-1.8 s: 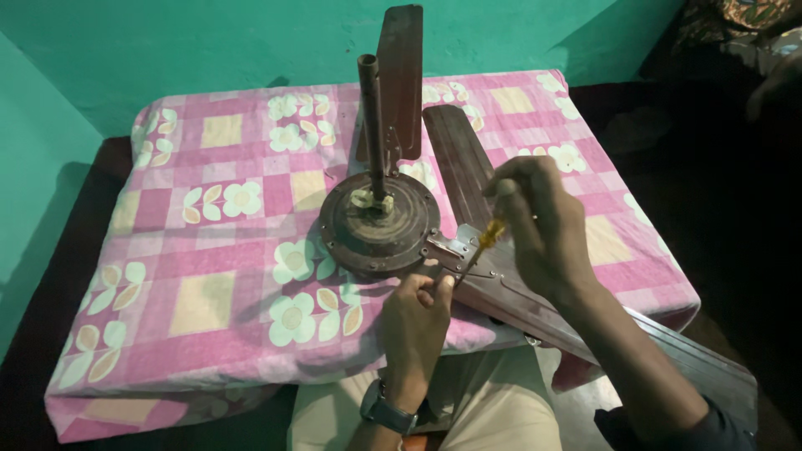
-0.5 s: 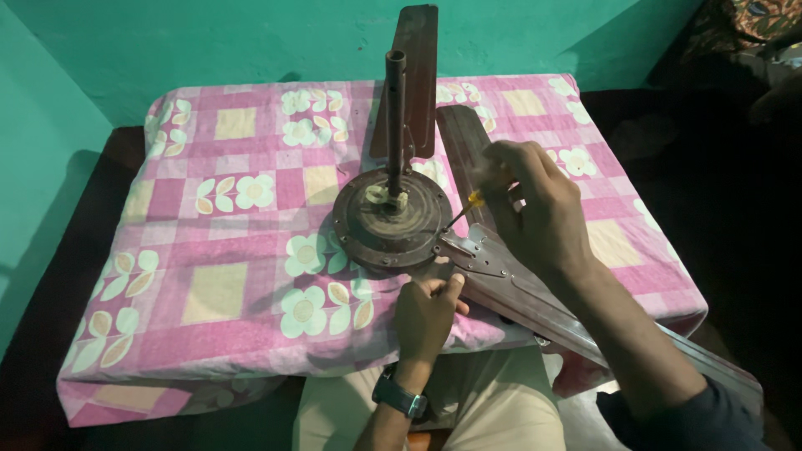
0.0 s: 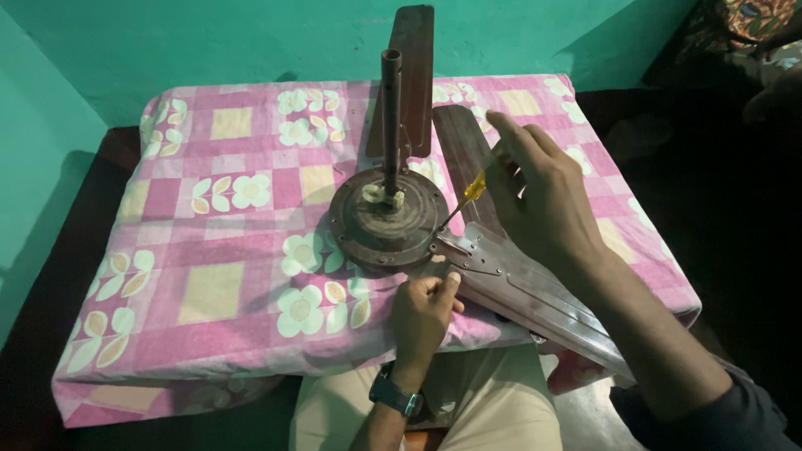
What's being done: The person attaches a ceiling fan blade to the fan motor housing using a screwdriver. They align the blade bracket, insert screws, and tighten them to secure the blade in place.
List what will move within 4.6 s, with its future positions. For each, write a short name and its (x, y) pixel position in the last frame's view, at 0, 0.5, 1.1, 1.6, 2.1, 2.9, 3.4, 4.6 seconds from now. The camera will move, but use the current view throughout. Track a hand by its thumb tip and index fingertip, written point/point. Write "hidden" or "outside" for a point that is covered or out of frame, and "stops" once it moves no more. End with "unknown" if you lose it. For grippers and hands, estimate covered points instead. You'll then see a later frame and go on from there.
yellow-handled screwdriver: (475, 189) (472, 196) (471, 195) (471, 191) (475, 192) hidden hidden (678, 307)
brown fan blade: (576, 323) (576, 323) (576, 323) (576, 323) (576, 323) (631, 324) (638, 322) (646, 245)
small dark screw: (436, 233) (440, 231) (440, 230) (441, 228) (441, 230) hidden hidden (448, 288)
left hand: (457, 273)/(456, 304) (458, 274)/(456, 305) (457, 275)/(456, 305) (456, 273)/(456, 304) (456, 275)/(453, 300) (447, 226)/(439, 224) (437, 233)/(441, 228) (473, 325)/(465, 341)
right hand: (493, 167)/(491, 115) (480, 166)/(488, 156) (480, 172)/(490, 147) (477, 185)/(487, 146) (482, 190)/(490, 137) (501, 335)/(517, 248) (516, 339)/(518, 241) (576, 380)/(500, 272)

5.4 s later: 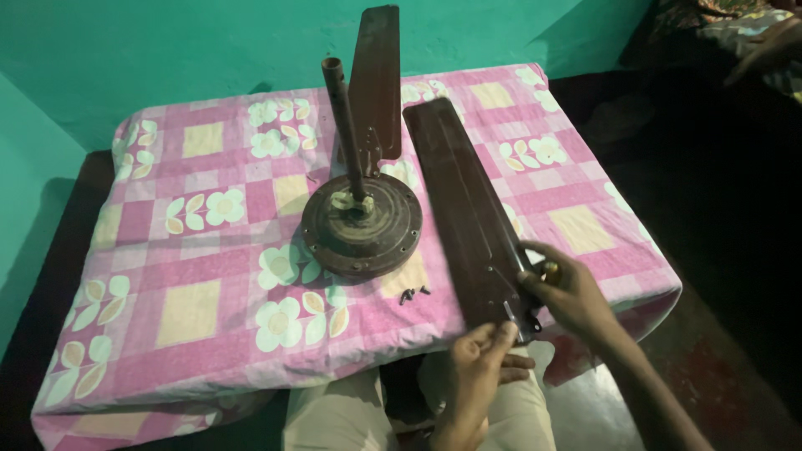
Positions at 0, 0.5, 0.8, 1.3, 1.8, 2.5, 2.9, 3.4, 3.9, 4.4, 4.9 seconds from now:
yellow-handled screwdriver: (548, 269) (544, 272) (571, 271) (570, 279) hidden hidden hidden (450, 223) (422, 200) (424, 193) (417, 196)
brown fan blade: (467, 219) (471, 212) (405, 119) stops
left hand: (509, 325)/(513, 331) (479, 328)/(483, 327) (380, 192)/(332, 182) (377, 180)/(360, 180) (386, 235)/(323, 212) (335, 240)/(327, 199) (315, 206)/(336, 183) (334, 249)/(318, 231) (406, 247)/(404, 228) (409, 234)/(414, 220) (413, 236)/(411, 223)
right hand: (523, 279)/(524, 245) (522, 274)/(524, 253) (542, 258)/(562, 241) (532, 274)/(546, 252) (424, 196)/(434, 205) (417, 225)/(428, 251) (361, 279)/(385, 294) (456, 191)/(453, 189) (428, 171)/(432, 155) (425, 167)/(430, 144) (409, 170)/(420, 152)

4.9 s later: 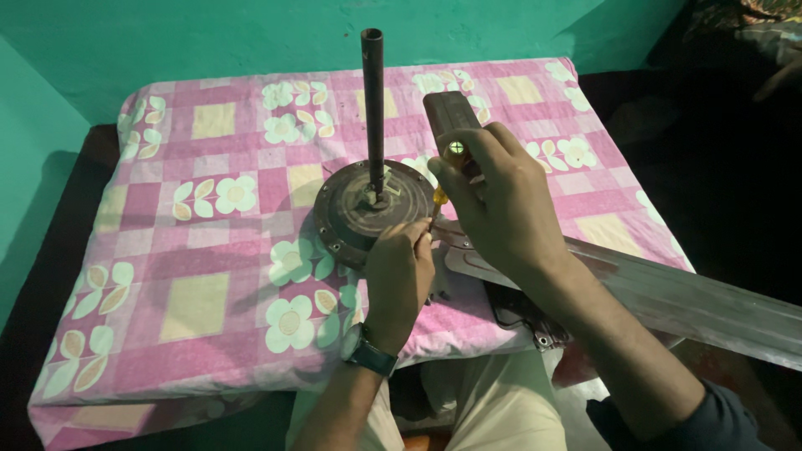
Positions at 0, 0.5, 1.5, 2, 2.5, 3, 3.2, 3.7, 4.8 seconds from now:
left hand: (427, 234)/(426, 220) (435, 244)/(424, 215) (414, 258)/(418, 222) (415, 258)/(418, 222) (416, 264)/(418, 222) stops
right hand: (434, 166)/(446, 146) (423, 157)/(442, 130) (422, 162)/(444, 143) (427, 159)/(440, 137) (440, 167)/(438, 145) (435, 157)/(438, 117) (428, 152)/(455, 146) (429, 152)/(450, 141) (440, 140)/(442, 118)

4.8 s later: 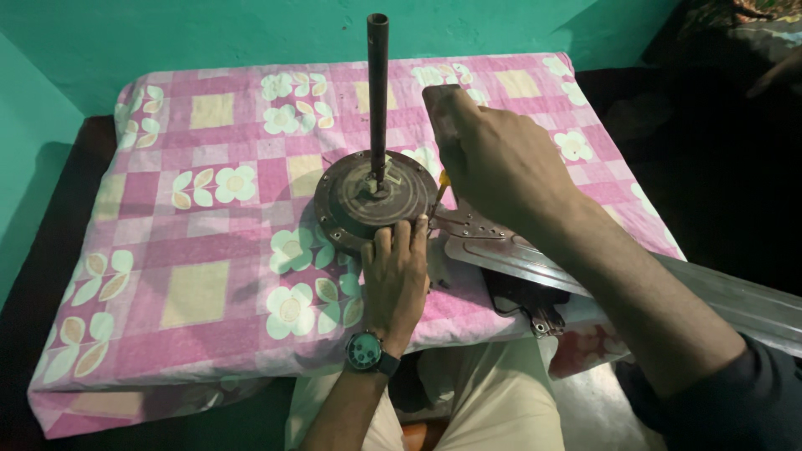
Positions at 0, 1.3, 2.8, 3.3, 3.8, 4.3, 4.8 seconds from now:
left hand: (416, 257)/(420, 214) (418, 259)/(420, 213) (418, 260)/(420, 214) (423, 250)/(420, 214) (439, 225)/(426, 211) (438, 221)/(428, 217) (439, 219)/(427, 213)
right hand: (445, 128)/(447, 105) (452, 138)/(466, 115) (451, 143)/(462, 111) (447, 137)/(459, 110) (442, 129)/(446, 98) (445, 136)/(462, 125) (442, 132)/(465, 129)

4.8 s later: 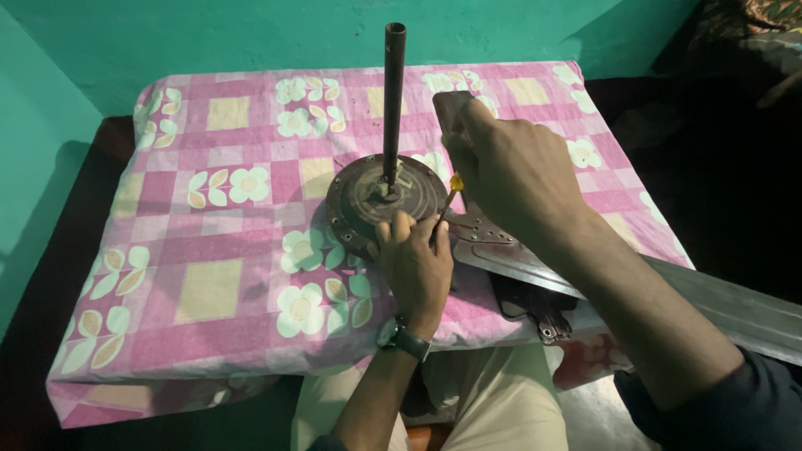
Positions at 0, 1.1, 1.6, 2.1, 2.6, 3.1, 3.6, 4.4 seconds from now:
left hand: (447, 225)/(436, 219) (447, 225)/(434, 219) (441, 242)/(431, 219) stops
right hand: (453, 140)/(475, 137) (464, 141)/(481, 125) (461, 149)/(475, 128) (463, 148)/(472, 116) (457, 156)/(476, 121) (458, 142)/(479, 127) (454, 138)/(477, 130) (463, 144)/(479, 111)

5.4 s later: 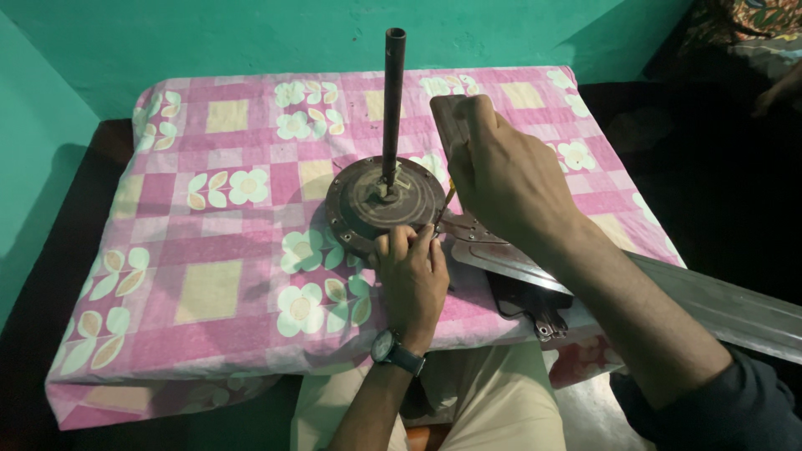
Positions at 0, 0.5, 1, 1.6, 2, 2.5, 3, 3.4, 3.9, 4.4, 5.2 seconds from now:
yellow-handled screwdriver: (452, 184) (453, 184) (451, 180) (451, 182) (452, 181) (454, 182) (454, 184) (456, 186) (474, 170) (481, 178) (473, 176)
small dark screw: (437, 228) (437, 228) (436, 227) (435, 227) (436, 227) (436, 227) (436, 228) (437, 228) (434, 260) (430, 292) hidden
left hand: (437, 242)/(432, 225) (437, 242)/(431, 226) (437, 241)/(430, 225) (436, 241)/(430, 226) (437, 242)/(430, 226) (437, 243)/(431, 227) (438, 243)/(431, 228) (448, 229)/(431, 223) (443, 252)/(433, 243) (439, 292)/(423, 277) (430, 219)/(427, 207)
right hand: (461, 146)/(473, 119) (460, 144)/(474, 122) (457, 149)/(447, 96) (451, 143)/(461, 120) (447, 151)/(473, 139) (445, 142)/(470, 139) (462, 145)/(476, 121) (468, 145)/(479, 121) (491, 139)/(499, 101) (503, 151)/(511, 123) (488, 144)/(499, 128)

